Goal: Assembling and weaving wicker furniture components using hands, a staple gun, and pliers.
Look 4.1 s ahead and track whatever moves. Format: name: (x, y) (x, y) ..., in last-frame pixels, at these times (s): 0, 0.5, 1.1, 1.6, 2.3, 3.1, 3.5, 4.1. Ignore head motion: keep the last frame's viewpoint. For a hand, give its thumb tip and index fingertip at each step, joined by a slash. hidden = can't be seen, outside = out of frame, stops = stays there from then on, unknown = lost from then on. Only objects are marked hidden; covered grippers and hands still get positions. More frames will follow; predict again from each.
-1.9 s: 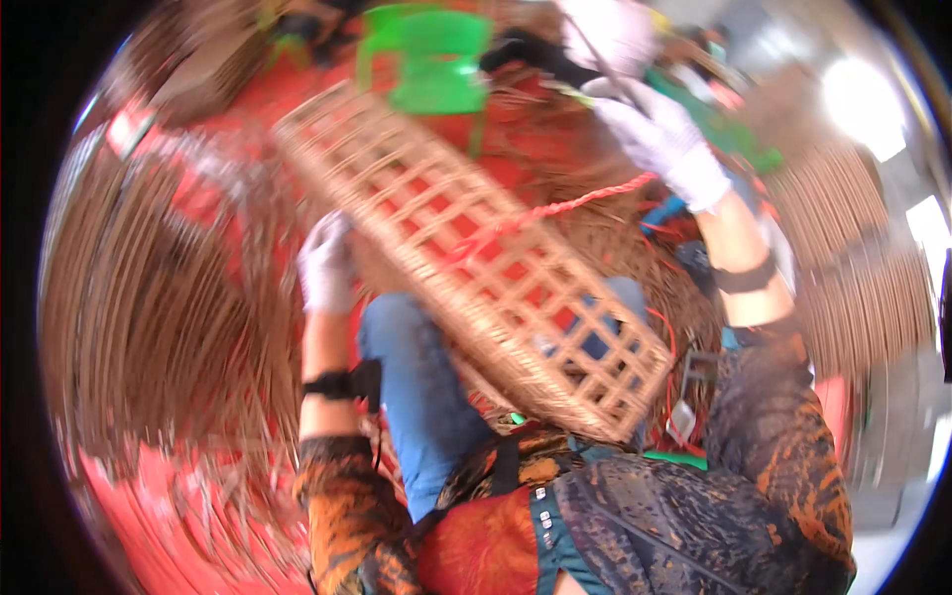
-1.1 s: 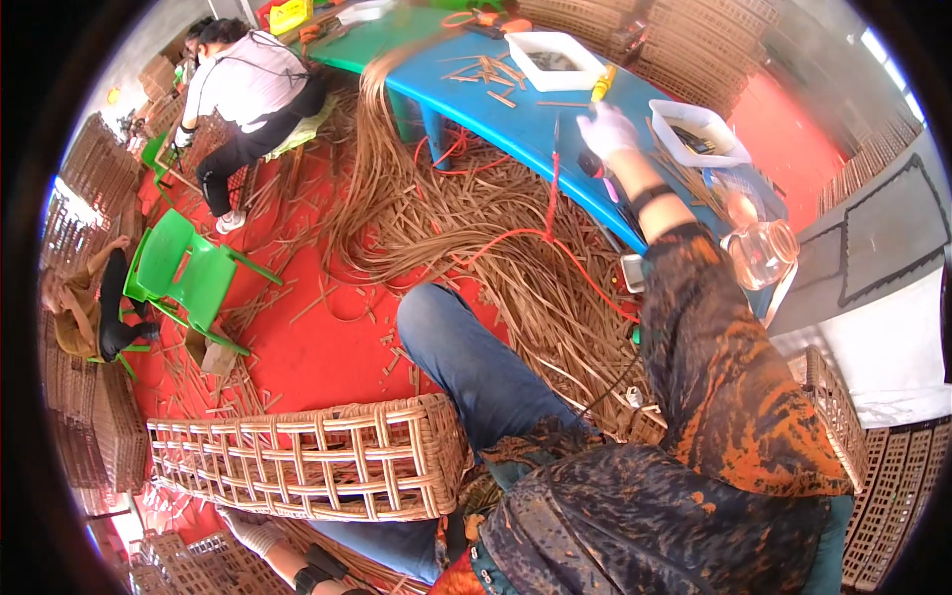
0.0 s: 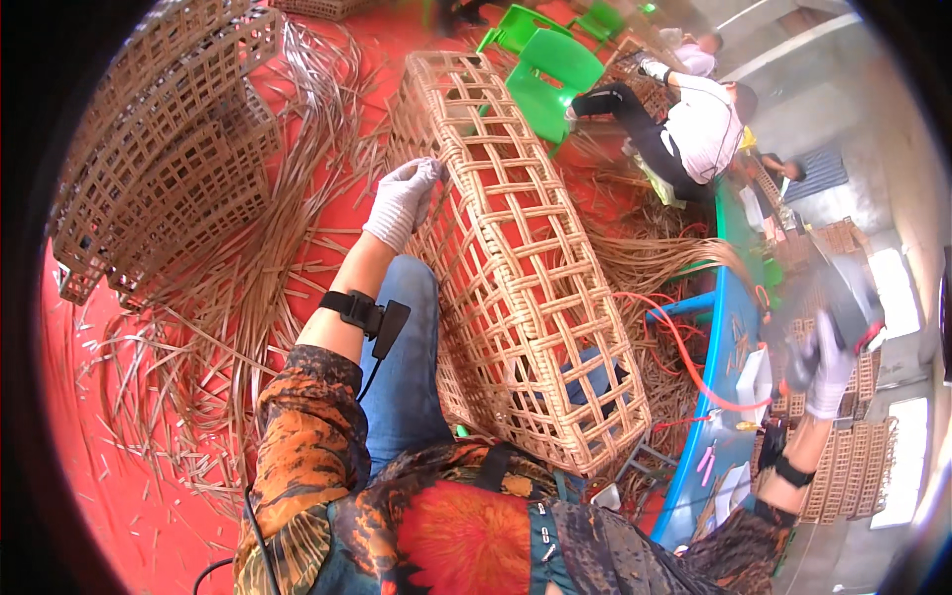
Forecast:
woven wicker panel with raised sides: (506, 268) (497, 261) (501, 267) (508, 267) (511, 264) (514, 266) (498, 269) (449, 274)
gray and red staple gun: (845, 309) (472, 84) (491, 93) (499, 90) (507, 93) (535, 91) (659, 167) (712, 392)
left hand: (432, 161)/(442, 170) (440, 166)/(449, 171) (444, 174)/(449, 170) (444, 177)/(447, 169) (439, 179)/(444, 173) (437, 181)/(443, 177) (427, 179)/(436, 181) (367, 156)/(374, 155)
right hand: (814, 334)/(814, 327) (510, 129)/(505, 98) (540, 123)/(521, 93) (551, 126)/(520, 87) (556, 129)/(536, 84) (576, 131)/(578, 113) (680, 217)/(685, 204) (681, 409)/(697, 397)

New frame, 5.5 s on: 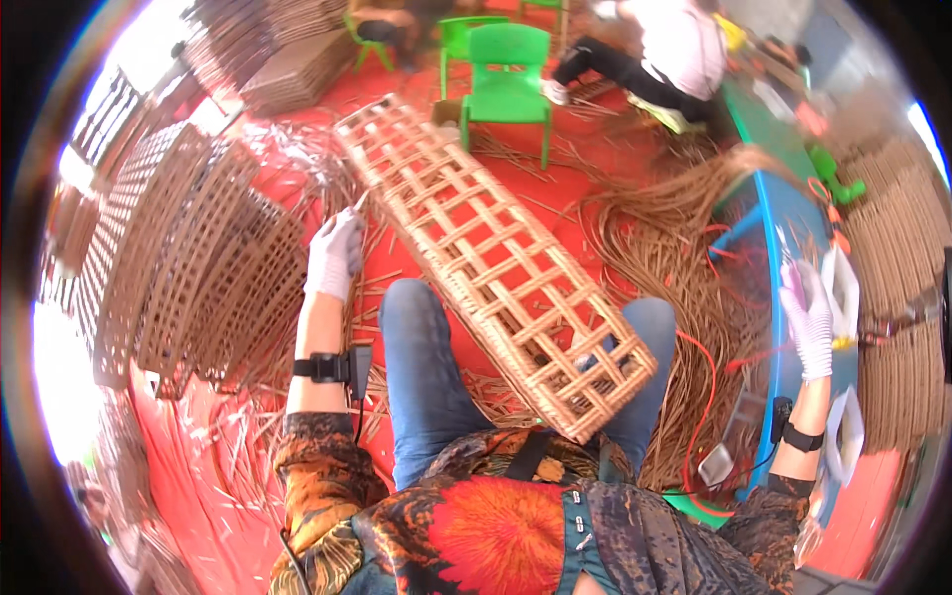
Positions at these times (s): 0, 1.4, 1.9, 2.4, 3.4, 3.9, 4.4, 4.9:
woven wicker panel with raised sides: (491, 268) (465, 275) (480, 272) (492, 274) (517, 257) (496, 258) (479, 264) (468, 264)
pink-handled pliers: (793, 280) (392, 197) (628, 172) (790, 359) (806, 398) stops
left hand: (356, 211)/(363, 222) (342, 225)/(350, 239) (357, 220)/(363, 222) (378, 186)/(381, 187) (392, 202)/(402, 164) (405, 254)/(414, 216) (410, 258)/(406, 229) (406, 261)/(406, 232)
right hand: (784, 297)/(795, 272) (416, 213)/(419, 183) (659, 201)/(663, 154) (786, 361)/(804, 346) (685, 262)/(681, 244) (505, 261)/(517, 228) (468, 252)/(479, 232) (433, 253)/(426, 237)

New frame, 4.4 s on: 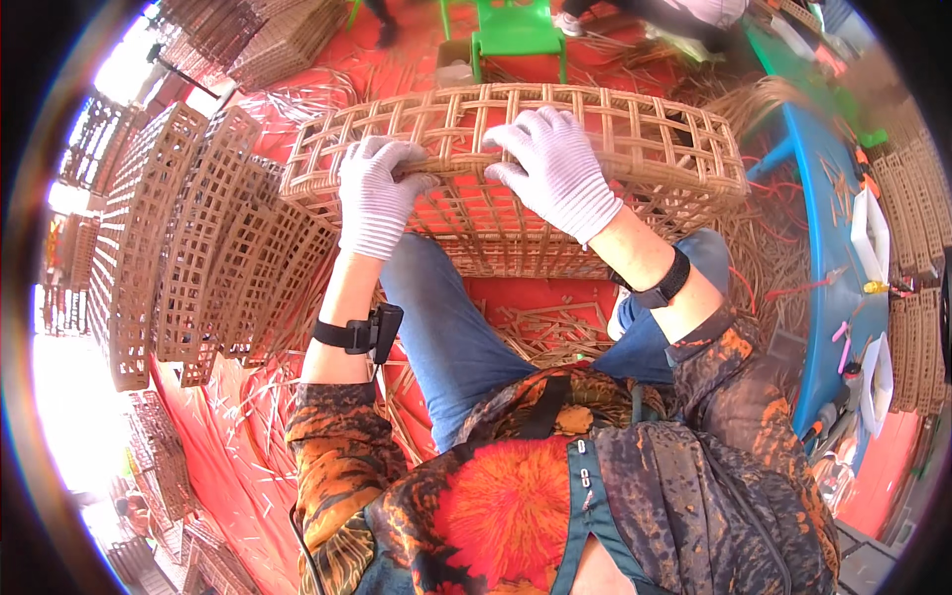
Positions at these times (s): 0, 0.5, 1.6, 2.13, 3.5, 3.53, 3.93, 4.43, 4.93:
woven wicker panel with raised sides: (506, 186) (493, 186) (550, 171) (558, 177) (580, 177) (586, 181) (549, 164) (494, 172) (492, 146)
left hand: (428, 186)/(421, 155) (424, 190)/(422, 157) (384, 194)/(386, 147) (459, 172)/(492, 129) (542, 108)/(547, 83) (547, 106)/(551, 81) (531, 96)/(527, 76) (534, 114)/(543, 87) (296, 139)/(281, 137)
right hand: (492, 172)/(503, 150) (454, 176)/(445, 160) (477, 177)/(464, 157) (647, 189)/(656, 159) (682, 181)/(686, 162) (685, 181)/(690, 164) (663, 157)/(667, 155) (643, 123)/(656, 90) (691, 83)/(689, 76)

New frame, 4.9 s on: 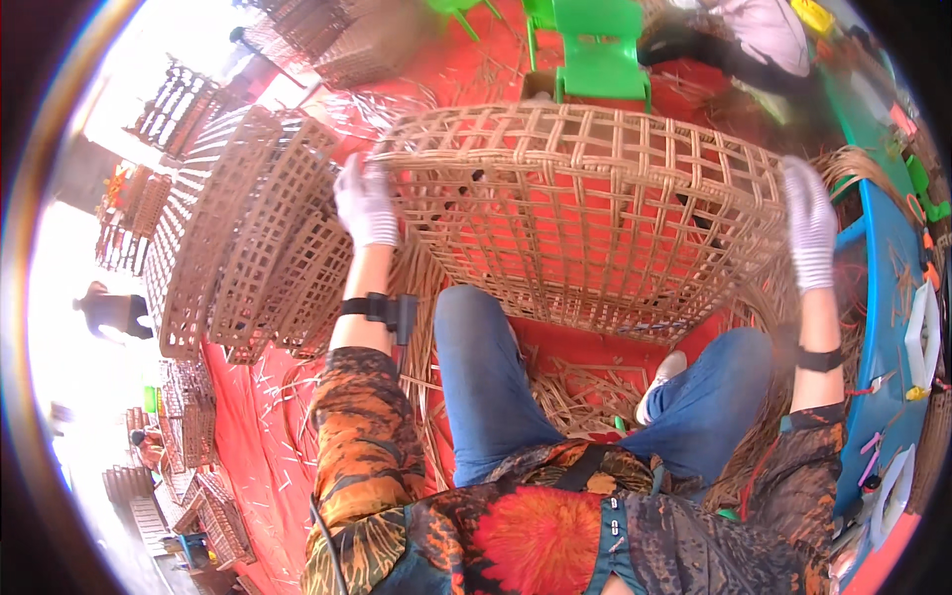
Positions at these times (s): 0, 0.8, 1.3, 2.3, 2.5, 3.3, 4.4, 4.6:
woven wicker panel with raised sides: (580, 216) (552, 155) outside outside outside (237, 11) (272, 71) (271, 80)
left hand: (374, 165)/(359, 158) (396, 195)/(405, 190) (300, 108)/(310, 98) (204, 95)/(210, 88) (190, 76)/(196, 69) (158, 60)/(163, 60) (237, 120)/(228, 127) (235, 133)/(241, 143)
right hand: (792, 175)/(790, 163) (808, 186)/(788, 182) unknown

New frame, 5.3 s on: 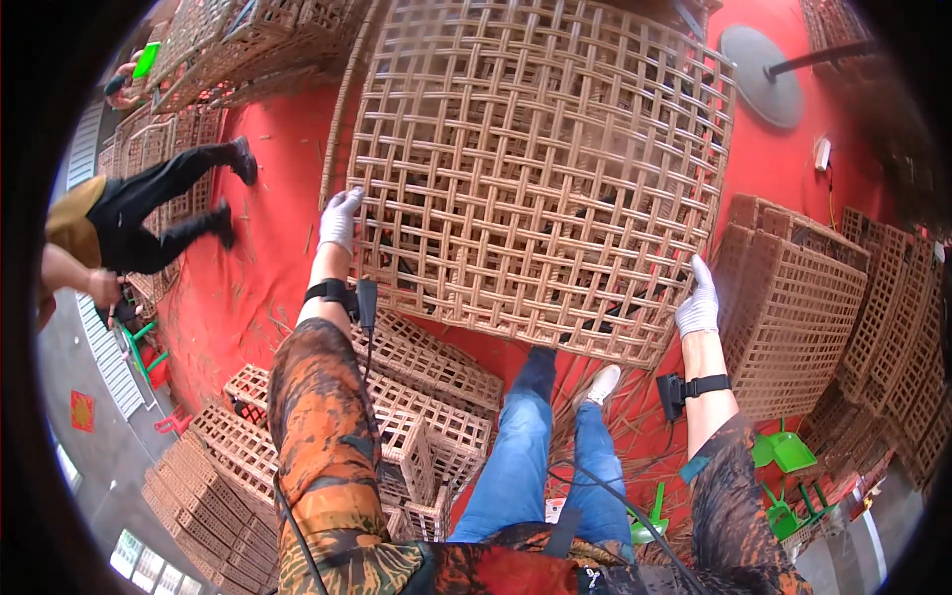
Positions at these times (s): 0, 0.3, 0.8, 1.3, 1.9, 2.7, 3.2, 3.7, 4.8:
woven wicker panel with raised sides: (538, 176) (524, 146) (506, 166) (516, 187) (539, 179) (530, 155) (540, 161) (478, 144) (478, 144)
left hand: (360, 192)/(356, 194) (323, 187)/(320, 177) (341, 169)/(305, 172) (342, 168)/(331, 177) (389, 296)/(371, 316) (526, 253)/(522, 264) (525, 255)/(520, 264) (555, 318)/(547, 319) (642, 533)/(642, 523)
right hand: (695, 259)/(692, 255) (706, 255)/(703, 251) (673, 234)/(699, 230) (683, 225)/(687, 233) (651, 367)/(650, 363) (612, 513)/(604, 513) (622, 519)/(616, 517) (603, 521)/(594, 517) (469, 568)/(465, 559)

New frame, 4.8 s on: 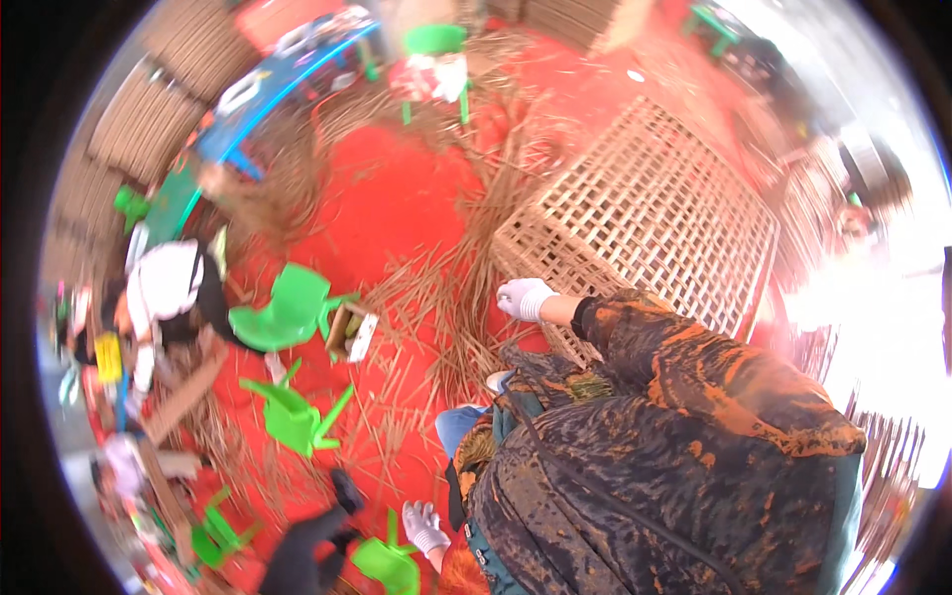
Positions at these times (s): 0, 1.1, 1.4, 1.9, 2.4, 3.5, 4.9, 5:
woven wicker panel with black corner braces: (654, 223) (661, 179) (655, 179) (657, 183) (659, 214) (708, 170) (756, 210) (759, 204)
left hand: (408, 507)/(407, 500) (319, 189)/(321, 191) (355, 153)/(355, 157) (443, 50)/(444, 53) (548, 50)/(548, 54) (676, 88)/(672, 90) (777, 210)/(773, 212) (784, 213)/(781, 216)
right hand: (503, 306)/(506, 302) (567, 133)/(586, 128) (557, 157)/(580, 144) (563, 162)/(580, 164) (552, 172)/(560, 187) (672, 141)/(673, 157) (710, 122)/(707, 133) (712, 123)/(708, 132)

